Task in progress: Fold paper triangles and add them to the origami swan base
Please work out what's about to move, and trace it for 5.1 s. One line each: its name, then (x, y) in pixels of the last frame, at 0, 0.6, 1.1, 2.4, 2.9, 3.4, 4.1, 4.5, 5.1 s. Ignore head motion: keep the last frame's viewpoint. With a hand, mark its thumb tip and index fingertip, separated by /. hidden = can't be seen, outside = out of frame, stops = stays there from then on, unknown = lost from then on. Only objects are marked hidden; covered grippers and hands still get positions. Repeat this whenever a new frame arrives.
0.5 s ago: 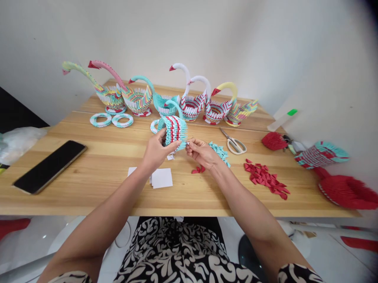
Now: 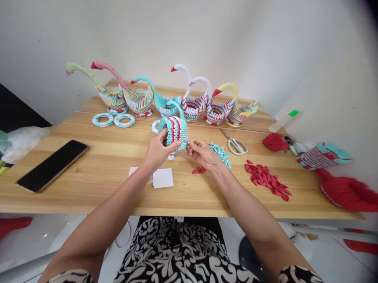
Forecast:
left hand: (184, 141)/(178, 134) (182, 144)/(176, 133) (180, 142)/(174, 134) (178, 136)/(173, 131) (178, 141)/(173, 133) stops
right hand: (189, 143)/(190, 146) (190, 142)/(190, 144) (190, 143)/(189, 144) (185, 146)/(183, 147) (188, 142)/(187, 142) (189, 142)/(188, 143) (189, 142)/(189, 144) (188, 143)/(190, 145) (190, 141)/(189, 137)

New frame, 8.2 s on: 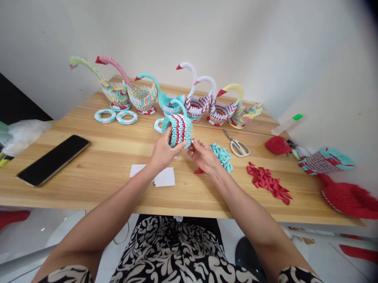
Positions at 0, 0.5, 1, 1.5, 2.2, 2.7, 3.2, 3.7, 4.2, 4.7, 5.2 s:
turquoise, red and white origami swan base: (179, 130) (179, 130) (177, 131) (178, 132) (178, 131) (180, 131) (181, 131) (180, 133) (182, 134) (159, 116) (166, 123)
left hand: (187, 141)/(182, 128) (186, 142)/(182, 127) (184, 141)/(180, 128) (187, 141)/(183, 131) (187, 142)/(182, 133) (188, 141)/(182, 135) (187, 140)/(181, 133) (188, 139)/(183, 133) (190, 143)/(183, 135) (169, 123)/(162, 109) (173, 127)/(167, 116)
right hand: (192, 140)/(193, 141) (193, 141)/(193, 143) (192, 141)/(193, 143) (193, 141)/(193, 143) (192, 140)/(192, 142) (192, 140)/(191, 144) (199, 134)/(190, 140) (191, 139)/(188, 144) (190, 144)/(190, 148) (181, 148)/(175, 146) (179, 151)/(176, 151)

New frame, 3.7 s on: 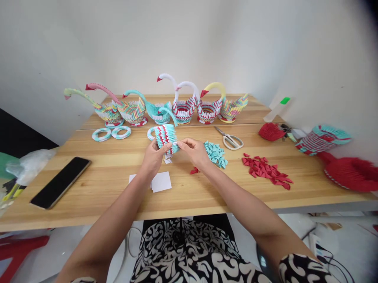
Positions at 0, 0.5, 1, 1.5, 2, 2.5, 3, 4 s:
turquoise, red and white origami swan base: (166, 138) (169, 139) (143, 128) (151, 132) (154, 131) (158, 133) (164, 136) (166, 137)
white folded paper triangle: hidden hidden (168, 155) (170, 157) (171, 157) (180, 145) (189, 135) (180, 143)
left hand: (173, 143)/(170, 138) (176, 146)/(171, 140) (151, 132)/(146, 120) (157, 135)/(152, 126) (159, 136)/(156, 130) (161, 136)/(160, 133) (167, 140)/(166, 136) (169, 141)/(167, 139)
right hand: (178, 142)/(177, 147) (177, 147)/(179, 150) (174, 151)/(168, 151) (173, 155)/(171, 155) (175, 158)/(173, 158) (181, 146)/(177, 145) (189, 135)/(187, 131) (181, 141)/(182, 142)

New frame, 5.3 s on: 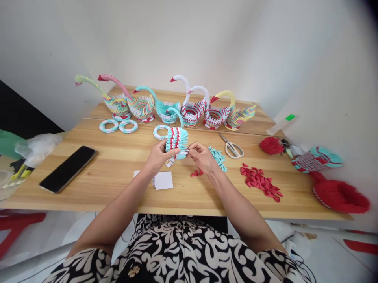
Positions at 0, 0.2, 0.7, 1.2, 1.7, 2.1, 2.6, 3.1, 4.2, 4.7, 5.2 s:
turquoise, red and white origami swan base: (177, 141) (175, 141) (175, 140) (175, 139) (174, 139) (174, 140) (174, 139) (175, 141) (177, 140) (164, 134) (158, 132)
left hand: (182, 150)/(176, 146) (182, 150)/(175, 145) (182, 151)/(175, 145) (181, 151)/(174, 145) (181, 150)/(174, 144) (179, 150)/(174, 145) (179, 150)/(175, 144) (178, 151)/(174, 146) (180, 149)/(176, 148) (169, 139)/(167, 133) (163, 135)/(159, 130)
right hand: (189, 150)/(190, 151) (189, 150)/(190, 150) (188, 149)/(189, 150) (188, 150)/(189, 151) (187, 150)/(188, 151) (185, 150)/(186, 152) (185, 150)/(187, 150) (185, 152)/(187, 152) (184, 150)/(184, 152) (190, 144)/(185, 143) (167, 157)/(168, 157)

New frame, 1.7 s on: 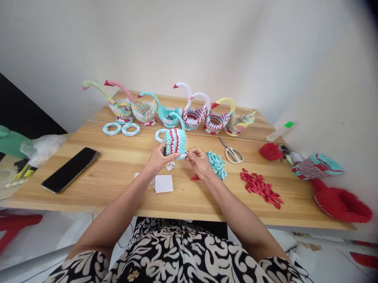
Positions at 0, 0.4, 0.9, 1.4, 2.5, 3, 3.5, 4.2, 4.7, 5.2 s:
turquoise, red and white origami swan base: (176, 142) (175, 143) (175, 143) (176, 145) (178, 144) (166, 138) (161, 135) (172, 142) stops
white folded paper triangle: hidden hidden hidden hidden hidden (171, 163) (167, 161) (193, 147) (196, 150) (197, 151)
left hand: (182, 154)/(176, 147) (181, 154)/(175, 148) (180, 154)/(177, 147) (179, 154)/(176, 150) (181, 153)/(177, 151) (171, 142)/(169, 137) (165, 139)/(161, 133) (178, 148)/(172, 142) (181, 151)/(175, 146) (181, 152)/(175, 145)
right hand: (188, 153)/(189, 154) (186, 154)/(187, 155) (186, 154)/(188, 154) (186, 156)/(187, 156) (185, 153)/(185, 155) (191, 148)/(186, 147) (168, 160)/(169, 161) (190, 148)/(189, 144) (195, 150)/(192, 150) (196, 149)/(194, 149)

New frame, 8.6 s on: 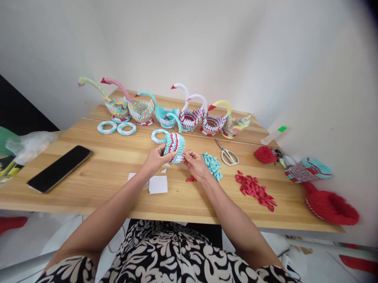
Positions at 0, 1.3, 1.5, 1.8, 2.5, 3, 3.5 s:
turquoise, red and white origami swan base: (174, 147) (174, 146) (174, 147) (174, 147) (175, 147) (164, 140) (161, 139)
left hand: (178, 153)/(174, 152) (177, 154)/(174, 151) (177, 153)/(173, 152) (178, 154)/(174, 152) (178, 153)/(173, 153) (168, 143)/(166, 140) (164, 140)/(163, 137)
right hand: (185, 155)/(185, 157) (186, 155)/(186, 155) (185, 155)/(185, 156) (182, 154)/(183, 152) (181, 154)/(182, 159) (184, 152)/(180, 153) (168, 164)/(167, 163)

